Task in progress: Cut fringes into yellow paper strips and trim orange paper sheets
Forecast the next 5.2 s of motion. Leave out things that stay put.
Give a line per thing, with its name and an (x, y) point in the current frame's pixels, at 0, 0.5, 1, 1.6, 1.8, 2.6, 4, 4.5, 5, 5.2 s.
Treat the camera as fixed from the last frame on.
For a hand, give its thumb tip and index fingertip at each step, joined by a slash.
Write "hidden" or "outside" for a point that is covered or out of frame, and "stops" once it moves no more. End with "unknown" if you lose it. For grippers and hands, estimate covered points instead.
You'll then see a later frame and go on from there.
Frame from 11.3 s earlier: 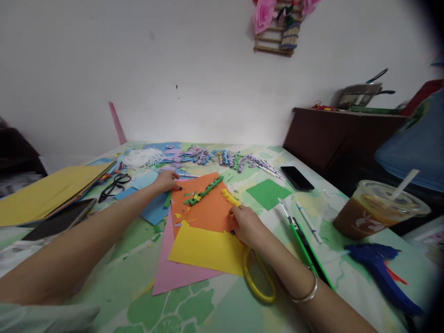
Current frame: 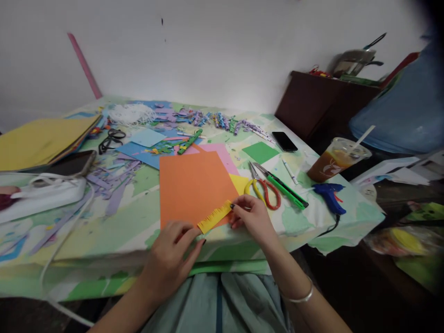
yellow fringed paper strip: (216, 217) (225, 219) stops
left hand: (198, 238)/(201, 236) (203, 242)/(212, 231) stops
right hand: (230, 207)/(234, 206) (246, 209)/(244, 215) (251, 222)/(246, 213) (248, 227)/(242, 213) stops

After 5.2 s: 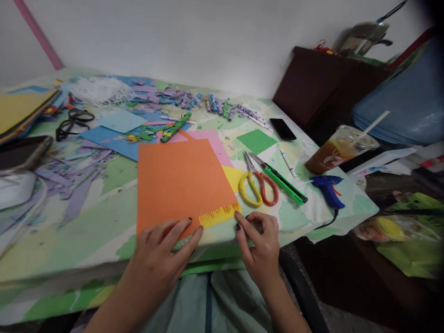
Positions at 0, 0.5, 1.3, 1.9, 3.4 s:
yellow fringed paper strip: (219, 215) (219, 215) (221, 219) (225, 233) (227, 149)
right hand: (244, 226)/(236, 213) (243, 226)/(235, 213) (243, 226)/(237, 218) (246, 234)/(236, 229) (251, 190)/(257, 177)

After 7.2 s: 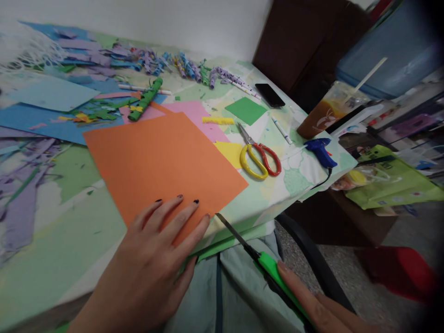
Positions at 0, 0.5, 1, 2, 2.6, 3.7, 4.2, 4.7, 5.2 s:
orange paper sheet: (161, 169) (161, 169) (161, 169) (161, 169) (161, 169) (160, 160) (157, 160) (162, 163) (163, 164)
green utility knife: hidden hidden hidden (297, 165) (296, 162) (299, 156) stops
left hand: (197, 251)/(210, 219) (197, 249)/(210, 219) (196, 244)/(207, 219) (157, 239)/(177, 224) (162, 239)/(175, 228) (163, 221)/(171, 216) (138, 215)/(142, 212) (130, 224)/(126, 230) (130, 222)/(119, 237)

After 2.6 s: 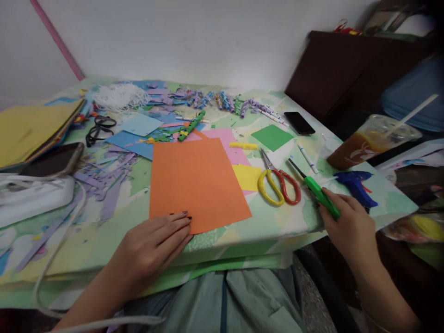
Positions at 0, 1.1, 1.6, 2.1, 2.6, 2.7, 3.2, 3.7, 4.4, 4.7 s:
left hand: (184, 238)/(194, 231) (187, 223)/(193, 221) (171, 215)/(174, 213) (165, 220)/(162, 224) (166, 218)/(157, 228) (166, 218)/(157, 228) (163, 221)/(154, 225) (164, 221)/(156, 226) (164, 221)/(155, 227) (162, 221)/(157, 220)
right hand: (323, 204)/(324, 190) (240, 211)/(234, 207) (241, 198)/(240, 201) (240, 203)/(239, 206) (242, 205)/(240, 208) (241, 206)/(239, 209) (241, 207)/(243, 211) (241, 207)/(242, 211) (240, 206)/(245, 211) (241, 207)/(245, 207)

